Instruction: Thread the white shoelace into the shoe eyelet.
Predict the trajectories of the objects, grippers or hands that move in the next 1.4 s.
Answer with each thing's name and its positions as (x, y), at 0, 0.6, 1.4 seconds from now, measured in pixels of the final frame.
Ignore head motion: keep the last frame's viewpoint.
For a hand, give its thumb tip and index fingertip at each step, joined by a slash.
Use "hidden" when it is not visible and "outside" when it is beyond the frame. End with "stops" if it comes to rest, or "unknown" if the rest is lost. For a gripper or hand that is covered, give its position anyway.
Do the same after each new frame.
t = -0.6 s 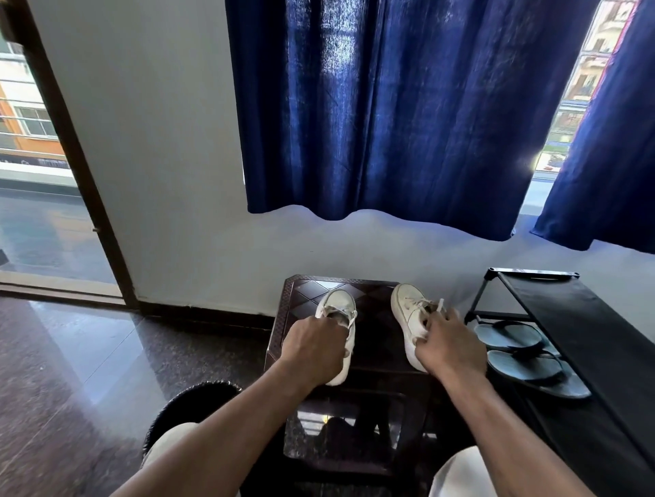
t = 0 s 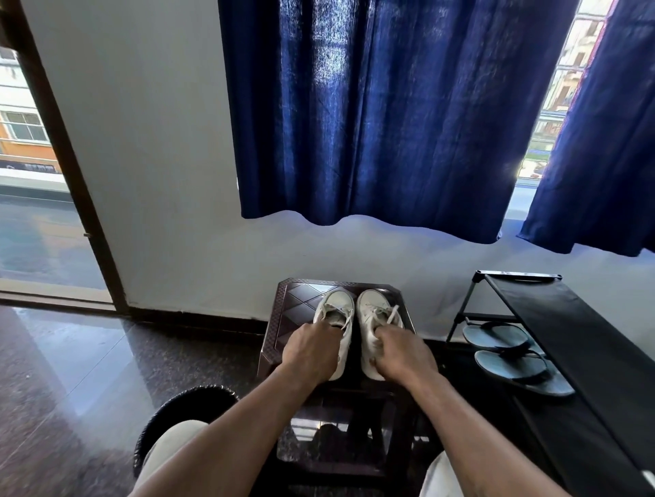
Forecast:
white sneaker: (335, 328) (374, 324) (641, 351)
white sneaker: (377, 328) (413, 331) outside
left hand: (330, 351)/(329, 341) (375, 342)/(370, 335) (598, 355)/(613, 348)
right hand: (376, 358)/(380, 347) (412, 359)/(407, 351) (645, 384)/(651, 387)

